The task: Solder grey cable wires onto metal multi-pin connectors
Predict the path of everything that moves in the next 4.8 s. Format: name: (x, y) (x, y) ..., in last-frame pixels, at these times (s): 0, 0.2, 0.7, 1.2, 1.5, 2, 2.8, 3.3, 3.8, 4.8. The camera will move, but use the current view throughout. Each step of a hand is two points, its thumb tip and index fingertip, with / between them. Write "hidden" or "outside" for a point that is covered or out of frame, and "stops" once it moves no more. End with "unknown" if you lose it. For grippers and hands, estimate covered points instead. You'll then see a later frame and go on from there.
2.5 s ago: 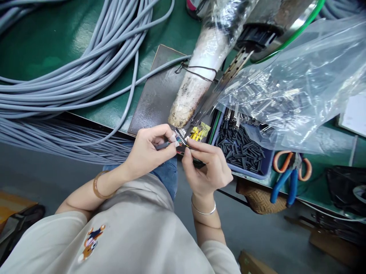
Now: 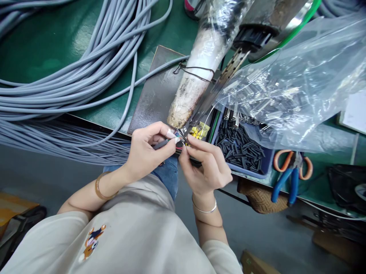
grey cable with coloured wires: (162, 145) (162, 145) (164, 152) (153, 169) (161, 160) (156, 163) (159, 156) (160, 146) stops
metal multi-pin connector: (183, 136) (181, 137) (190, 156) (185, 164) (180, 159) (177, 148) (176, 149) (182, 138) stops
thin silver solder wire: hidden hidden hidden (219, 119) (215, 136) (212, 131) (213, 126) (215, 124) (215, 119) (214, 116)
left hand: (176, 141)/(171, 144) (176, 144)/(169, 144) (182, 163)/(178, 155) (175, 172)/(179, 175) (178, 172)/(173, 167) (165, 169)/(172, 161) (178, 165)/(166, 157) (177, 143)/(169, 144) (178, 142)/(171, 143) (177, 142)/(173, 145)
right hand: (183, 146)/(183, 152) (182, 148)/(182, 154) (187, 159)/(192, 163) (189, 159)/(193, 164) (206, 161)/(203, 159) (180, 164)/(180, 168) (193, 161)/(196, 160) (184, 151)/(184, 157) (185, 146)/(187, 149) (186, 145)/(186, 147)

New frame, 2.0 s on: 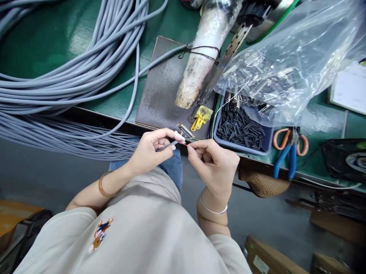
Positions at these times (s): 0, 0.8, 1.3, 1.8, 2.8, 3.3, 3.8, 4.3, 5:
grey cable with coloured wires: (166, 147) (169, 139) (170, 130) (171, 127) (171, 127) (171, 131) (175, 145) (167, 150) (172, 158)
metal multi-pin connector: (186, 131) (186, 130) (189, 120) (193, 118) (190, 118) (189, 121) (192, 131) (188, 137) (191, 157)
thin silver solder wire: (218, 110) (220, 105) (221, 103) (221, 98) (220, 95) (218, 97) (221, 103) (214, 122) (252, 124)
left hand: (176, 151)/(182, 143) (190, 145)/(176, 140) (186, 126)/(178, 127) (187, 124)/(180, 125) (186, 124)/(182, 127) (185, 128)/(181, 131) (186, 144)/(181, 151) (177, 151)/(180, 150) (185, 165)/(180, 169)
right hand: (189, 145)/(189, 150) (202, 141)/(206, 139) (192, 133)/(193, 138) (193, 129)/(196, 130) (194, 127)/(195, 128) (190, 133)/(191, 133) (197, 137)/(200, 141) (182, 154)/(183, 160) (239, 123)/(243, 129)

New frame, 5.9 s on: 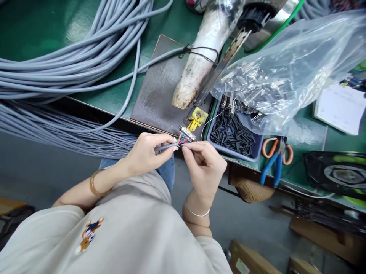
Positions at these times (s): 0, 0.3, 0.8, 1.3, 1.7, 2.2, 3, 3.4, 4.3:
grey cable with coloured wires: (164, 148) (163, 153) (170, 150) (162, 147) (163, 136) (165, 127) (166, 124) (165, 123) (165, 127)
metal multi-pin connector: (188, 134) (187, 137) (185, 141) (183, 136) (182, 127) (184, 118) stops
thin silver solder wire: (208, 123) (218, 120) (211, 121) (210, 116) (206, 112) (212, 110) (210, 108) stops
left hand: (174, 147)/(175, 149) (169, 154)/(174, 145) (179, 158)/(184, 154) (179, 150)/(172, 150) (178, 139)/(167, 136) (181, 126)/(170, 127) (186, 124)/(171, 125) (186, 123)/(173, 123) (183, 129)/(173, 127)
right hand: (184, 147)/(181, 149) (196, 144)/(202, 132) (191, 141)/(185, 138) (199, 139)/(193, 132) (195, 141)/(198, 139) (192, 130)/(195, 137) (190, 128)/(193, 134) (189, 126)/(191, 129) (188, 130)/(190, 132)

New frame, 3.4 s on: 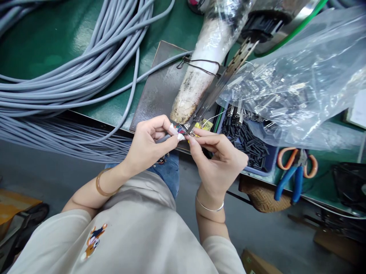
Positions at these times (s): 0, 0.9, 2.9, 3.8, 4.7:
grey cable with coloured wires: hidden hidden (71, 173) (158, 167) (169, 154)
thin silver solder wire: (212, 118) (213, 120) (243, 173) (206, 144) hidden
left hand: (186, 138)/(171, 138) (183, 143)/(172, 141) (97, 223)/(123, 202) (167, 151)/(178, 155) (181, 164)/(173, 158)
right hand: (190, 140)/(191, 144) (189, 143)/(191, 146) (281, 222)/(264, 199) (168, 161)/(167, 161) (184, 152)/(182, 152)

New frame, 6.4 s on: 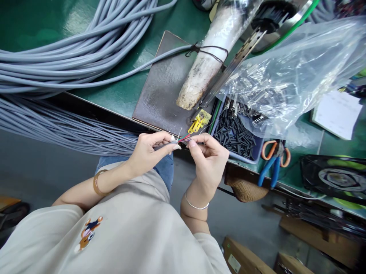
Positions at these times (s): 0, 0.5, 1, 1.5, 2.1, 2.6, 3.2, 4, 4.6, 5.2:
grey cable with coloured wires: (171, 143) (170, 143) (170, 141) (171, 144) (169, 140) (176, 167) (159, 140) (160, 140) (161, 139) (169, 133)
metal multi-pin connector: hidden hidden hidden hidden hidden hidden hidden hidden (251, 125) (241, 151)
left hand: (186, 149)/(174, 149) (184, 140)/(175, 151) (184, 145)/(172, 146) (183, 150)/(174, 147) (183, 145)/(172, 143) (180, 174)/(173, 176) (173, 145)/(162, 142) (173, 148)/(161, 143) (173, 145)/(162, 142) (185, 141)/(171, 138)
right hand: (189, 140)/(186, 144) (189, 142)/(187, 132) (185, 143)/(184, 148) (186, 140)/(186, 146) (203, 144)/(194, 144) (241, 166)/(238, 160) (267, 116)/(266, 117) unknown

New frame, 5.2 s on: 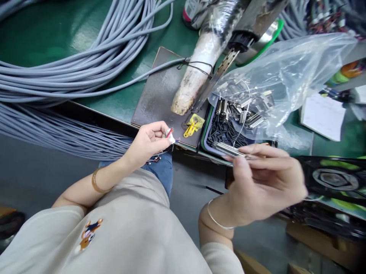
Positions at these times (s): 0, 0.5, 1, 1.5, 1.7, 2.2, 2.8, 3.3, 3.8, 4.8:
grey cable with coloured wires: (165, 136) (166, 134) (167, 131) (169, 129) (168, 129) (168, 130) (168, 132) (167, 135) (167, 132) (166, 136)
metal multi-pin connector: (230, 151) (188, 134) (187, 129) (189, 128) (187, 128) (188, 127) (188, 128) (187, 132) (186, 127) (184, 130)
left hand: (180, 143)/(167, 140) (180, 137)/(173, 136) (184, 133)/(174, 132) (183, 130)/(176, 130) (182, 131)/(175, 131) (182, 129)/(177, 130) (183, 132)/(177, 133) (181, 136)/(176, 136) (181, 131)/(176, 133) (180, 133)/(175, 137)
right hand: (233, 152)/(242, 165) (193, 145)/(192, 147) (187, 140)/(189, 144) (188, 138)/(189, 142) (186, 138)/(188, 142) (186, 138)/(188, 142) (186, 139)/(188, 143) (188, 139)/(191, 142) (185, 135)/(187, 140) (186, 137)/(189, 142)

